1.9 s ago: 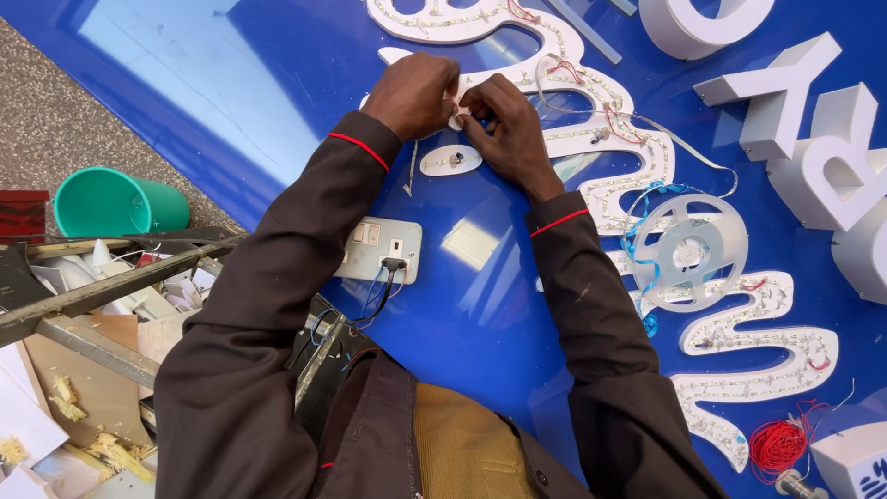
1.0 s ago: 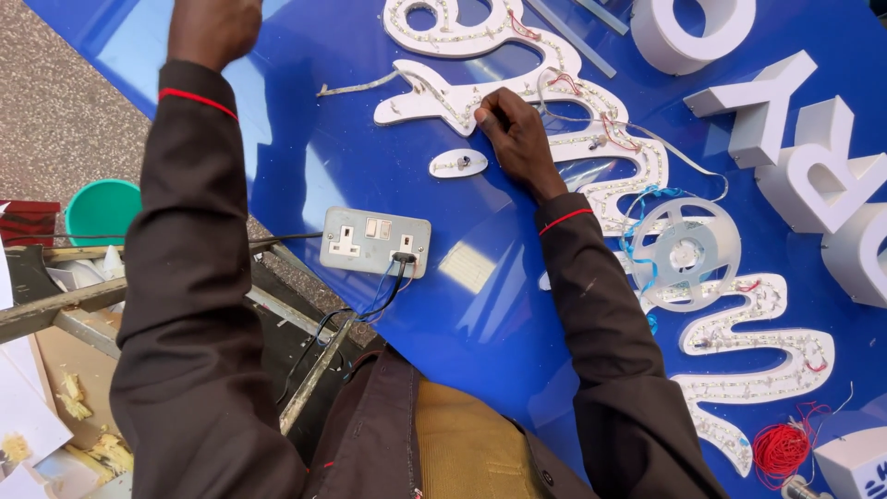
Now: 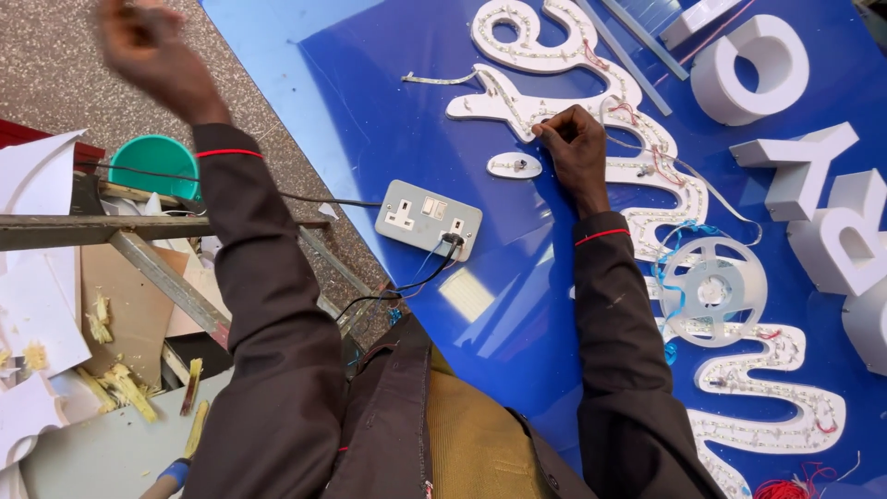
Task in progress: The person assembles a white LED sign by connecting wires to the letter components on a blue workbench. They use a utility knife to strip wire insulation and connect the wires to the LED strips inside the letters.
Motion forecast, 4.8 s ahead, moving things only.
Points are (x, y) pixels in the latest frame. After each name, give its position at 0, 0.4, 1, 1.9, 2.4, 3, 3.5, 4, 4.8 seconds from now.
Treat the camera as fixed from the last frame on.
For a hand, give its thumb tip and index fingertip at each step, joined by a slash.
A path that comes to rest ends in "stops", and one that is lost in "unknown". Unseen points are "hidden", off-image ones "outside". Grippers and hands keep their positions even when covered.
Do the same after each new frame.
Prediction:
short white LED strip: (478, 75) (471, 72) (471, 69) (491, 91) (492, 96) (488, 97) (475, 99) (467, 92) (464, 95)
left hand: outside (104, 84)/(106, 69) (213, 79)/(199, 42) (482, 67)/(479, 73) (470, 85)/(470, 90) (459, 95)/(471, 94) (449, 96)/(464, 96) (445, 93)/(457, 101) (451, 78)/(449, 88)
right hand: (533, 122)/(546, 129) (546, 106)/(546, 130) (548, 110)/(546, 111) (531, 123)/(515, 109) (541, 127)/(522, 112) (546, 125)/(520, 102) (518, 109)/(499, 99) (501, 109)/(477, 96) (487, 118)/(465, 98)

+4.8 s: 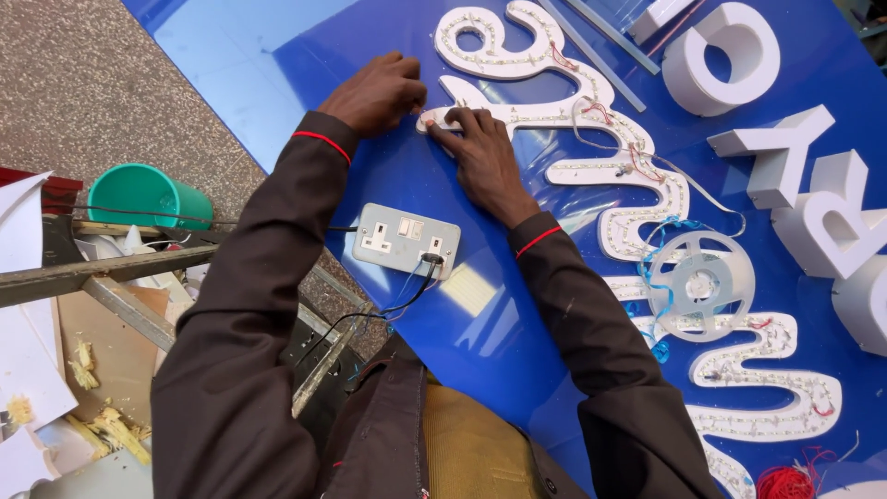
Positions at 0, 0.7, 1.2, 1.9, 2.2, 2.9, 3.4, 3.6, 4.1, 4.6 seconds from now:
short white LED strip: (427, 119) (435, 110) (421, 111) (418, 114) (419, 111) (426, 113) (438, 113) (439, 116) (453, 115) (458, 113)
left hand: (413, 102)/(412, 112) (421, 104)/(455, 79) (405, 117)/(412, 118) (404, 114)/(410, 115) (404, 113)/(411, 116) (402, 118)/(413, 109) (400, 128)/(420, 113) (399, 129)/(419, 118) (420, 123)/(434, 116) (441, 118)/(449, 106)
right hand: (452, 142)/(427, 123) (459, 123)/(440, 106) (422, 91)/(416, 97) (437, 93)/(431, 107) (440, 99)/(435, 111) (449, 104)/(440, 106) (465, 111)/(453, 93) (463, 112)/(456, 104) (476, 108)/(471, 98) (475, 104)/(470, 103)

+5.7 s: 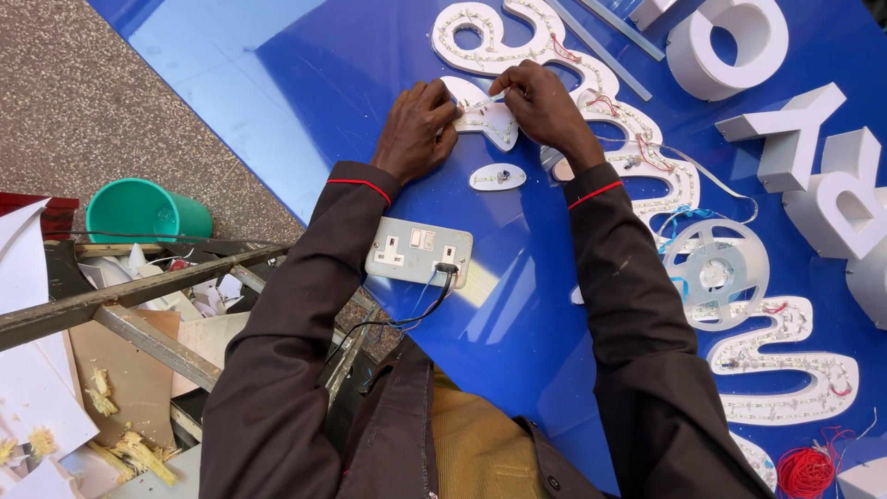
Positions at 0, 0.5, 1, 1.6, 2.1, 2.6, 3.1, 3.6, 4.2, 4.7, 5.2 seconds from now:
short white LED strip: (474, 107) (475, 102) (475, 106) (470, 107) (466, 101) (461, 100) (460, 96) (459, 103) (461, 101) (455, 96) (463, 99)
left hand: (451, 123)/(452, 121) (454, 122)/(462, 115) (456, 122)/(468, 104) (457, 122)/(466, 113) (457, 122)/(467, 112) (447, 111)/(454, 105) (453, 86)/(453, 82) (444, 84)/(446, 88) (449, 87)/(447, 89) (441, 63)/(434, 71) (453, 84)/(437, 83)
right hand: (508, 88)/(491, 96) (503, 80)/(487, 92) (488, 77)/(468, 77) (470, 93)/(467, 94) (464, 96)/(467, 78) (483, 104)/(461, 97) (485, 109)/(466, 88) (479, 113)/(457, 98) (482, 117)/(461, 94) (485, 113)/(460, 83) (472, 110)/(475, 112)

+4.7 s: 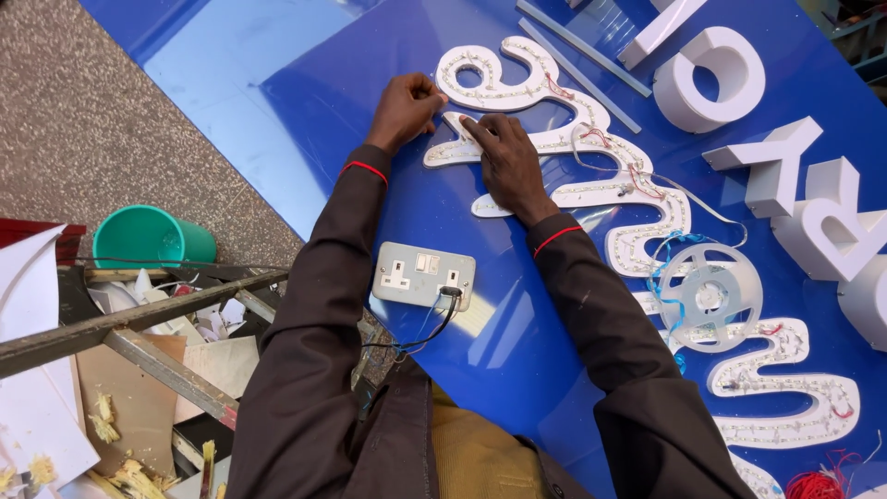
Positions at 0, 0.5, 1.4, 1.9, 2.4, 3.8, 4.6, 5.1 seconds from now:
long white LED strip: (674, 184) (674, 184) (674, 184) (674, 184) (674, 184) (674, 184) (573, 137) (538, 177)
left hand: (446, 98)/(439, 105) (457, 116)/(442, 115) (457, 142)/(446, 113) (440, 135)/(435, 115) (425, 138)/(433, 129) (544, 120)/(519, 132) (564, 105)/(552, 85) (559, 107)/(555, 104)
right hand: (487, 142)/(464, 116) (476, 140)/(478, 142) (488, 133)/(476, 134) (508, 132)/(476, 124) (507, 150)/(483, 143) (564, 171)/(572, 137) (574, 171)/(595, 125) (532, 312)/(523, 241)

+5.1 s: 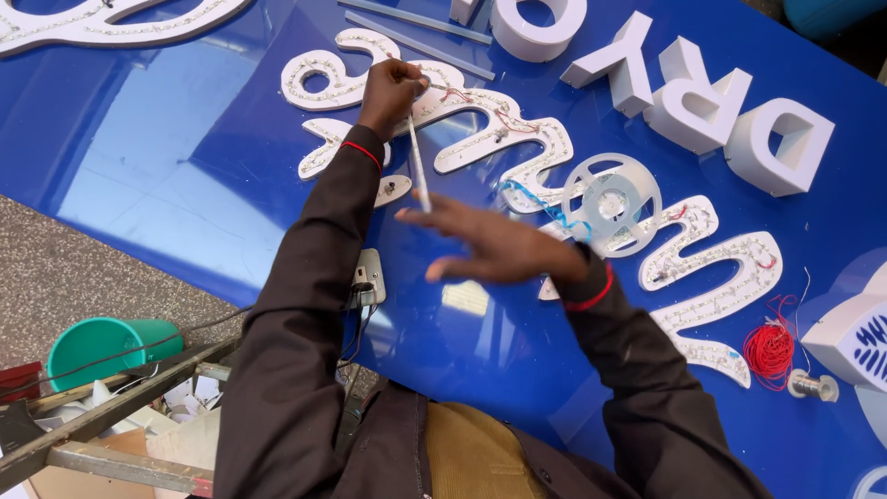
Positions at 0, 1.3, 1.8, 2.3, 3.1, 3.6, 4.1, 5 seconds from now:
long white LED strip: (416, 152) (390, 160) (372, 165) (376, 172) (387, 168) (396, 149) (386, 134) (393, 152)
left hand: (423, 83)/(417, 81) (391, 107)/(392, 111) (382, 113)/(382, 119) (381, 112)/(380, 120) (373, 118)/(369, 120) (369, 119)/(362, 126) (362, 103)/(356, 108) (371, 97)/(368, 124)
right hand: (432, 275)/(404, 214) (454, 95)/(434, 88) (452, 91)/(428, 86) (451, 98)/(436, 96) (432, 120)/(403, 109) (429, 115)/(405, 108) (426, 128)/(393, 114) (424, 110)/(401, 104)

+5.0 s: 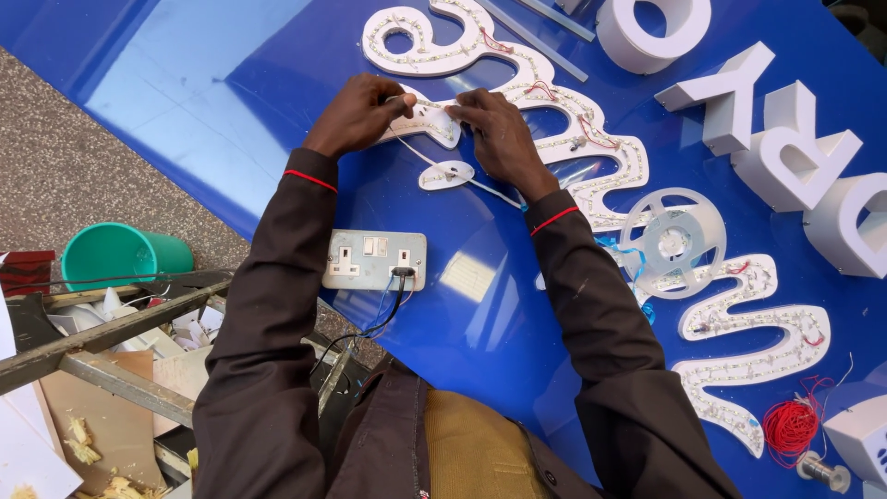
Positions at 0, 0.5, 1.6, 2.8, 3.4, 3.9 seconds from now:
long white LED strip: (428, 159) (429, 145) (430, 144) (417, 117) (407, 111) (407, 115)
left hand: (417, 96)/(408, 123) (412, 103)/(404, 133) (405, 93)/(391, 104) (402, 90)/(376, 95) (399, 79)/(381, 86) (392, 96)/(377, 89)
right hand: (471, 119)/(448, 108) (473, 114)/(444, 101) (463, 133)/(436, 117) (459, 128)/(423, 106) (442, 115)/(406, 94) (445, 122)/(405, 96)

